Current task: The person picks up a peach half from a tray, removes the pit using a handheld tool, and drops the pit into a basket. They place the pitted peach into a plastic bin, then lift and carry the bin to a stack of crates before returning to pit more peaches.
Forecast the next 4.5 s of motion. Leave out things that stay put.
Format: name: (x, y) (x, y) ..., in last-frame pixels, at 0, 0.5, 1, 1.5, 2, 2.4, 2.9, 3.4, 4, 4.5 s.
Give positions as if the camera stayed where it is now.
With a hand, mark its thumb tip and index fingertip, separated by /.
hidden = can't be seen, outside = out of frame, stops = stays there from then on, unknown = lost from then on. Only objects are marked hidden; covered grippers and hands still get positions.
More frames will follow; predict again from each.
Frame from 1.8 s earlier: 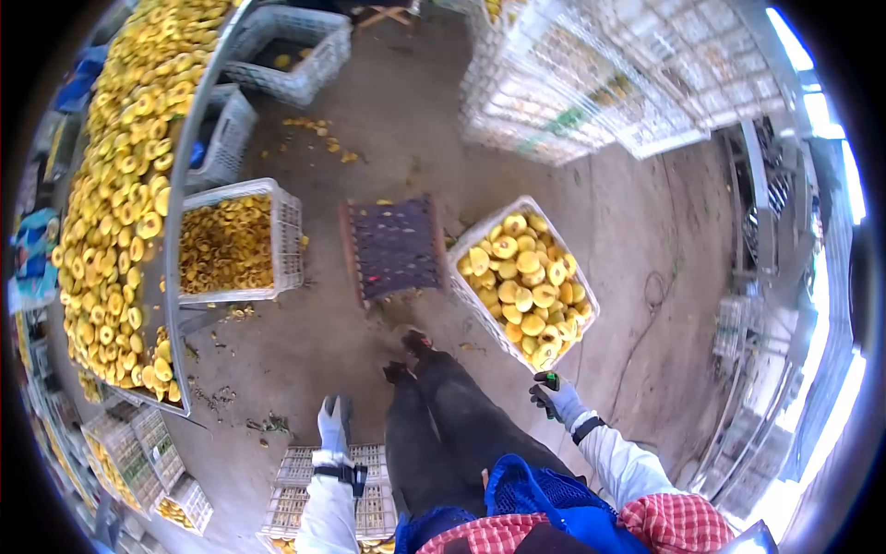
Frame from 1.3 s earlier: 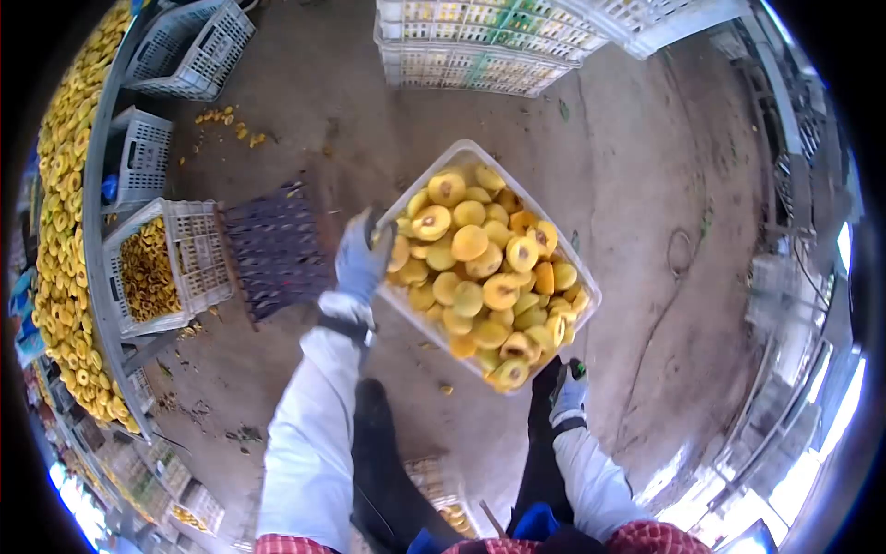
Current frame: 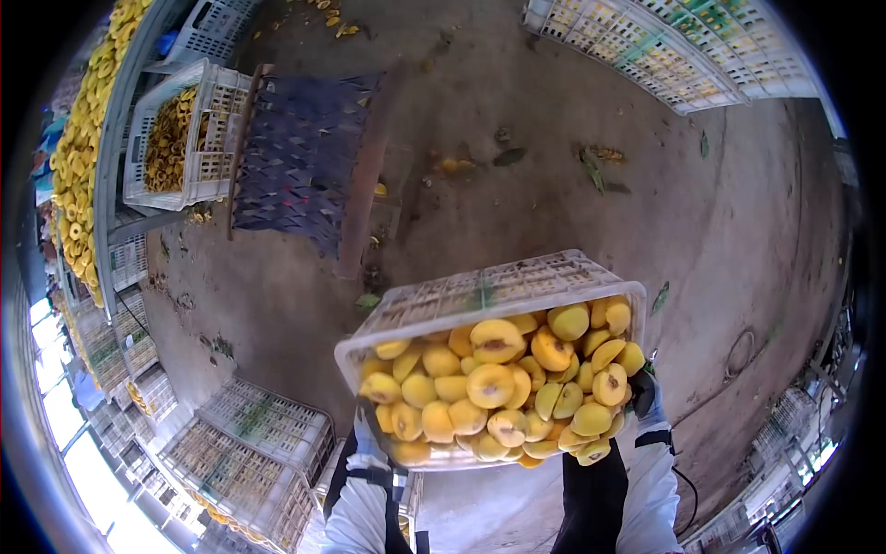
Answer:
white plastic crate: (491, 367) (485, 379) (421, 518) hidden (53, 431) (40, 378) hidden hidden (26, 274) hidden
green-handled pitting tool: (651, 363) (644, 361) (448, 386) (123, 347) (33, 306) (41, 269) (61, 144) (85, 90) hidden hidden
left hand: (362, 392)/(380, 381) (361, 397)/(377, 392) (283, 476)/(292, 468) (136, 536)/(139, 531) (94, 503)/(98, 501) (54, 429)/(57, 429) unknown
right hand: (635, 370)/(630, 358) (630, 364)/(629, 351) (676, 532)/(672, 518) unknown

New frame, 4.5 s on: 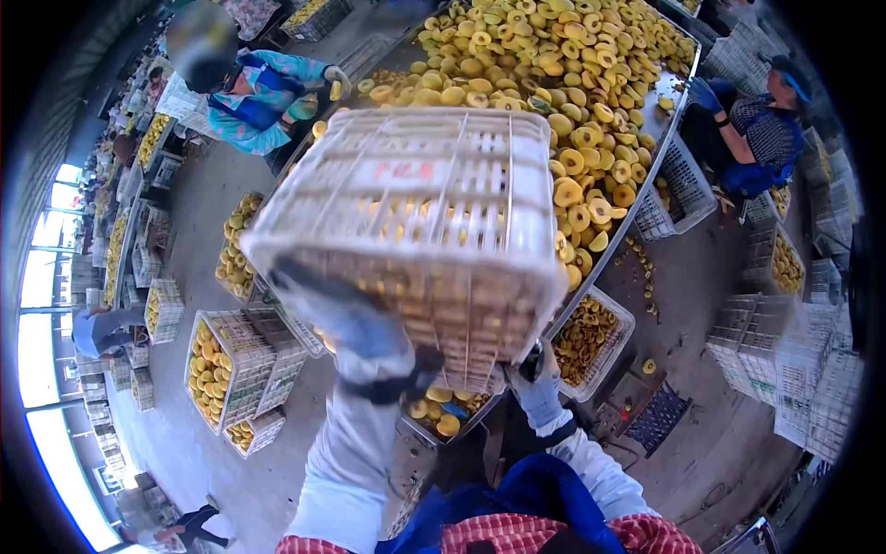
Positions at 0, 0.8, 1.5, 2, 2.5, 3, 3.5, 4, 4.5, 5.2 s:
white plastic crate: (415, 242) (449, 267) (442, 154) (446, 165) (334, 348) (487, 544) (584, 530) (504, 509) (494, 462) (494, 462)
green-handled pitting tool: (533, 360) (542, 258) (527, 51) (579, 82) (544, 404) (506, 520) (557, 484) (600, 446) (635, 409) hidden
left hand: (334, 252)/(297, 234) (342, 380)/(359, 357) (325, 172)/(321, 173) (302, 249)/(287, 228) outside outside outside (497, 530)/(471, 528) (563, 487)/(553, 480) (587, 383)/(582, 378)
right hand: (504, 365)/(522, 338) (519, 261)/(535, 247) (508, 57)/(524, 67) (555, 78)/(562, 87) (515, 412)/(514, 393) (497, 530)/(497, 526) (561, 496)/(564, 498) (561, 426)/(566, 432) (622, 413)/(624, 410) (664, 410)/(665, 406)

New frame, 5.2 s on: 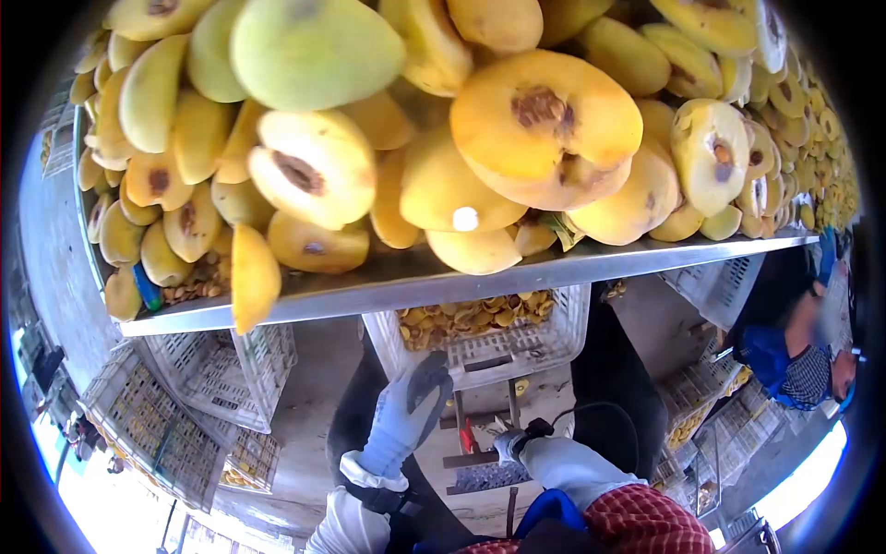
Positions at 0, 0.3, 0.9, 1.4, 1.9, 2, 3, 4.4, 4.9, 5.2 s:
white plastic crate: (228, 367) (228, 367) (228, 367) (228, 367) (228, 367) (228, 367) (277, 422) (271, 393) stops
green-handled pitting tool: hidden hidden hidden (489, 295) (523, 322) (541, 338) outside (501, 452) (567, 430) (537, 423)
folding stool with woven seat: (487, 468) (472, 448) (508, 470) (508, 470) (508, 470) (508, 470) hidden hidden hidden hidden
white basket of peach pits: (478, 325) (478, 325) (468, 262) (472, 272) (472, 286) stops
yellow peach half: (255, 274) (255, 274) (255, 274) (255, 274) (255, 274) (255, 274) (255, 274) (255, 274) (530, 413) (482, 428)
left hand: (441, 387)/(437, 362) (435, 356)/(426, 327) (422, 315)/(434, 306) (417, 292)/(420, 274) (355, 472)/(354, 419) (285, 511)/(264, 476) (361, 447)/(351, 443) (285, 446)/(220, 440) (520, 457)/(552, 441) (475, 446)/(479, 403)
right hand: (497, 457)/(501, 449) (484, 430)/(484, 419) (507, 297)/(506, 296) (496, 284)/(491, 281) (548, 284)/(531, 280) (565, 303)/(547, 298) outside (508, 465)/(490, 451) (559, 460)/(535, 427) (525, 444)/(516, 421)

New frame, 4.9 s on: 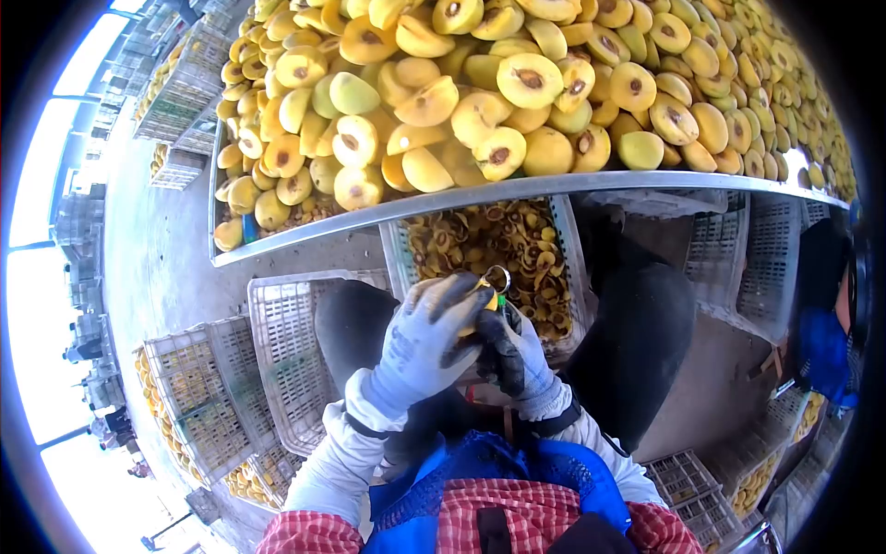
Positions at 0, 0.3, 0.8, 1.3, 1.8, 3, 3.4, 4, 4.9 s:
green-handled pitting tool: (498, 295) (485, 309) (459, 356) (443, 374) (453, 376) (458, 370) (462, 356) (413, 385) (504, 265)
yellow peach half: (479, 301) (450, 325) (455, 320) (450, 325) (458, 324) (305, 332) (415, 307) (314, 315) (314, 315)
left hand: (470, 344)/(478, 291) (423, 308)/(438, 287) (421, 327)/(428, 304) (392, 339)/(409, 330) (406, 353)/(418, 332) (268, 363)/(281, 349) (358, 383)/(349, 344) (475, 435)/(491, 398) (368, 153)/(337, 126)
right hand: (489, 317)/(474, 299) (473, 327)/(469, 311) (452, 368)/(464, 359) (447, 391)/(446, 382) (449, 390)/(458, 376) (474, 354)/(451, 392) (472, 361)/(448, 379) (480, 357)/(410, 436) (507, 278)/(492, 269)

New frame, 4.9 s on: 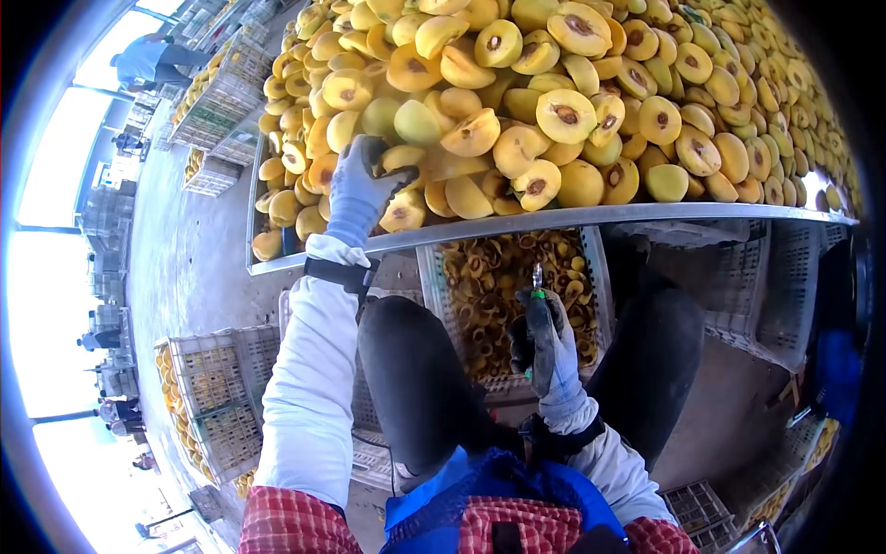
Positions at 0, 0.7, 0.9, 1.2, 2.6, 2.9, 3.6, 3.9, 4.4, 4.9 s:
green-handled pitting tool: (537, 291) (489, 359) (484, 376) (487, 387) (502, 328) (501, 322) (466, 370) (476, 383) (473, 394) (478, 400)
yellow peach half: (400, 159) (476, 320) (477, 326) (493, 330) hidden (346, 309) stops
yellow peach half: (403, 212) (403, 212) (403, 212) (403, 212) (404, 206) (413, 199) (464, 327) (459, 346) (461, 346) (472, 337)
left hand: (412, 178)/(383, 150) (453, 329)/(459, 309) (451, 343)/(455, 322) (469, 349)/(479, 335) (410, 219)/(385, 195) (403, 216)/(372, 186) (425, 347)/(430, 324) (437, 361)/(444, 344) (441, 368)/(444, 349) (417, 353)/(453, 347)
right hand: (540, 304)/(526, 295) (484, 378)/(493, 365) (477, 394)/(480, 375) (501, 384)/(479, 423) (518, 331)/(489, 359) (499, 331)/(485, 336) (465, 381)/(473, 354) (471, 398)/(483, 386) (470, 408)/(475, 391) (491, 386)/(469, 426)

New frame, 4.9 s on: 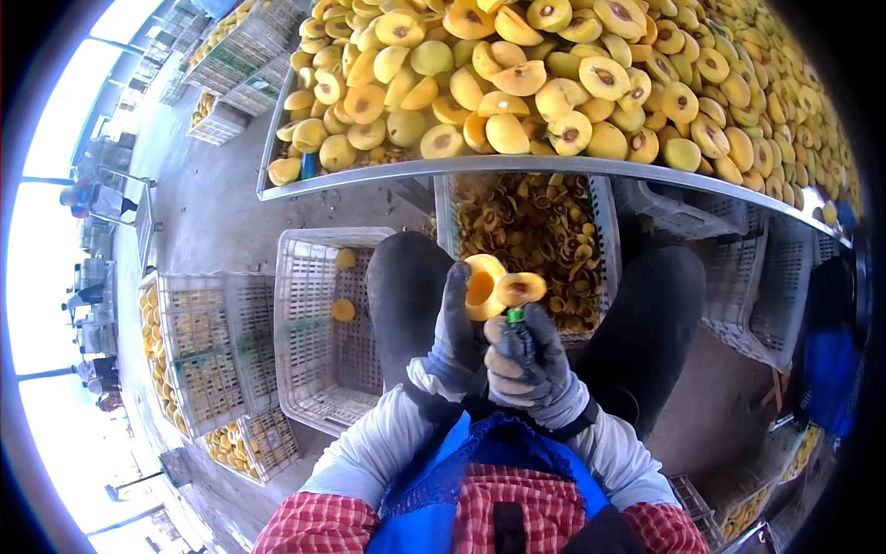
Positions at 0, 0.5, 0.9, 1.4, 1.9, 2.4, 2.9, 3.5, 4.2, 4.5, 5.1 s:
green-handled pitting tool: (515, 314) (495, 289) (533, 250) (433, 181) (284, 102) (165, 61) (323, 93) (207, 198) (148, 286) (148, 282) (155, 280)
yellow peach half: (482, 287) (403, 273) (355, 265) (355, 265) (355, 265) hidden hidden hidden hidden hidden hidden
left hand: (449, 268)/(484, 268) (394, 164)/(369, 150) (464, 132)/(426, 118) (428, 122)/(391, 106) (173, 402)/(181, 405) (104, 418)/(111, 418) (141, 495)/(149, 504) (163, 390)/(169, 406) (166, 405)/(173, 425) (159, 420)/(169, 436) (170, 423)/(177, 421)
right hand: (526, 304)/(506, 340) (514, 292)/(494, 330) (540, 254)/(528, 281) (558, 228)/(541, 247) (231, 103)/(261, 130) (157, 91)/(168, 80) (313, 107)/(333, 85) (332, 100)/(349, 96) (147, 296)/(151, 282) (152, 293)/(152, 287) (154, 293)/(159, 281)

